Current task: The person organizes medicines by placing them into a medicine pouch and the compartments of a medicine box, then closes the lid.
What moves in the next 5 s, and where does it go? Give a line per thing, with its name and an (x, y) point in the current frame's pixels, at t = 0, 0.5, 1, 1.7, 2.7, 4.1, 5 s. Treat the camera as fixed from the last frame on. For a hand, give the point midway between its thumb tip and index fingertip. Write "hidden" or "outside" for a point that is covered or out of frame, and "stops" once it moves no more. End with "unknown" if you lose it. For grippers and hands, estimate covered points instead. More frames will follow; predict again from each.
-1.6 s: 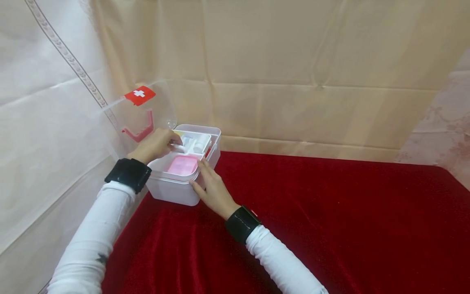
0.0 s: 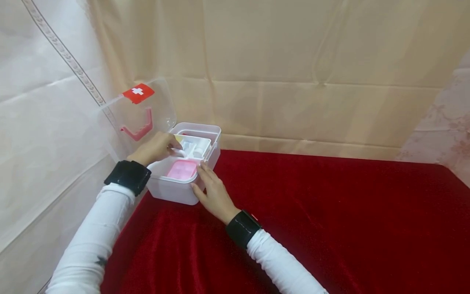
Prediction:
left hand: (181, 152) (181, 153) (180, 153) (152, 163) (137, 166) (142, 169) (134, 166)
right hand: (194, 175) (194, 177) (195, 176) (213, 157) (217, 140) (217, 144) (218, 137)

